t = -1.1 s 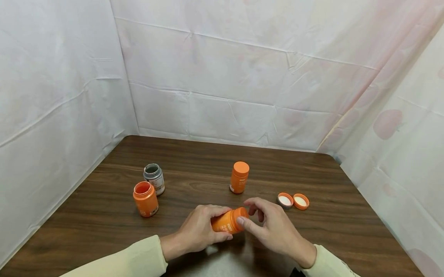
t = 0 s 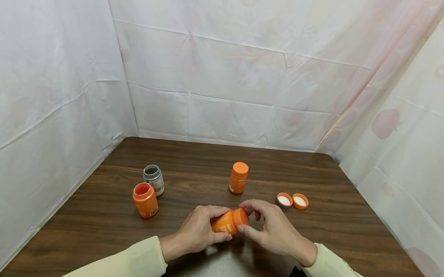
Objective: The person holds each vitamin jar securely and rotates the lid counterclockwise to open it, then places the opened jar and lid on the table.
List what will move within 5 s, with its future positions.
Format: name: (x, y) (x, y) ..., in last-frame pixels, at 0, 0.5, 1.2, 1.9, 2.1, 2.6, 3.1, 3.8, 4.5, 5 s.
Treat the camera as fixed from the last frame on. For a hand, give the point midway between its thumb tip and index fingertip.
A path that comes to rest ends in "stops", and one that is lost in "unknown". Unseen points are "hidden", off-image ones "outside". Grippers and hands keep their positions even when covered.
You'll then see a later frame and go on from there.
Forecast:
orange jar lid: (241, 219) (242, 220) (241, 219) (240, 218) (240, 218) (241, 219) (242, 219) (250, 217) (255, 216) (260, 213)
right hand: (238, 220) (239, 222) (236, 218) (239, 216) (238, 218) (236, 221) (238, 223) (247, 222) (253, 219) (257, 216)

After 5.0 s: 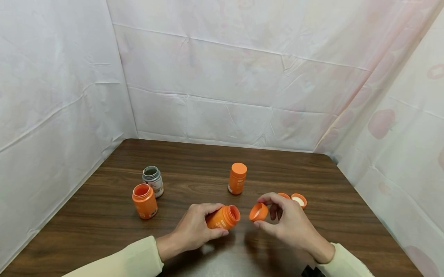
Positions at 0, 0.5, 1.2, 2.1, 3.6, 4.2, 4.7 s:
orange vitamin jar: (224, 218) (222, 214) (216, 204) (203, 189) (188, 176) (185, 174) (184, 176)
orange jar lid: (259, 212) (263, 213) (273, 213) (286, 210) (305, 217) stops
left hand: (227, 223) (225, 217) (219, 208) (202, 189) (186, 176) (184, 175) (182, 176)
right hand: (256, 216) (262, 216) (274, 216) (286, 211) (305, 218) (306, 223) (308, 220)

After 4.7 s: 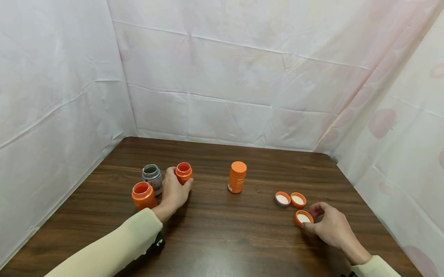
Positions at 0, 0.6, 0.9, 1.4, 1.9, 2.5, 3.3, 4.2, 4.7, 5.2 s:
left hand: (182, 174) (180, 174) (182, 171) (187, 166) (199, 170) (215, 182) (226, 183) (231, 177) (233, 175) (237, 176)
right hand: (307, 219) (299, 213) (294, 212) (289, 212) (281, 215) (269, 218) (261, 226) (256, 234) stops

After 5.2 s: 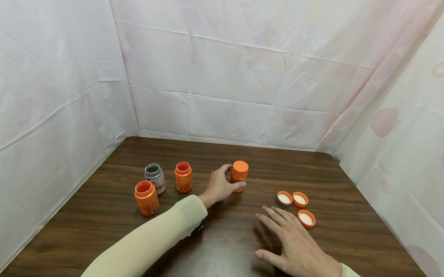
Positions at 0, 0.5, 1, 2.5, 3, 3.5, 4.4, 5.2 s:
orange vitamin jar: (239, 179) (239, 179) (237, 179) (234, 193) (234, 198) (233, 203) (230, 218) (227, 224)
orange jar lid: (240, 167) (240, 167) (239, 166) (240, 179) (241, 187) (242, 195) (243, 211) (241, 219)
left hand: (238, 175) (240, 175) (240, 174) (239, 190) (238, 196) (239, 204) (237, 220) (234, 228)
right hand: (256, 235) (256, 235) (257, 234) (258, 230) (258, 229) (259, 226) (257, 219) (250, 221)

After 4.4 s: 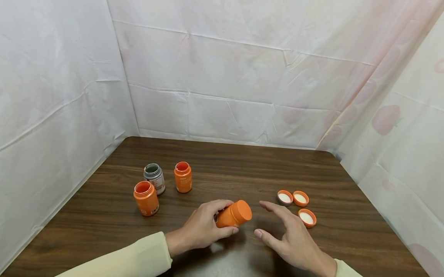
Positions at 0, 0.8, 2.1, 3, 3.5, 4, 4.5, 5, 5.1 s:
orange vitamin jar: (230, 218) (227, 224) (226, 226) stops
orange jar lid: (242, 211) (241, 219) stops
left hand: (237, 220) (234, 228) (234, 231) stops
right hand: (257, 219) (250, 221) (238, 223) stops

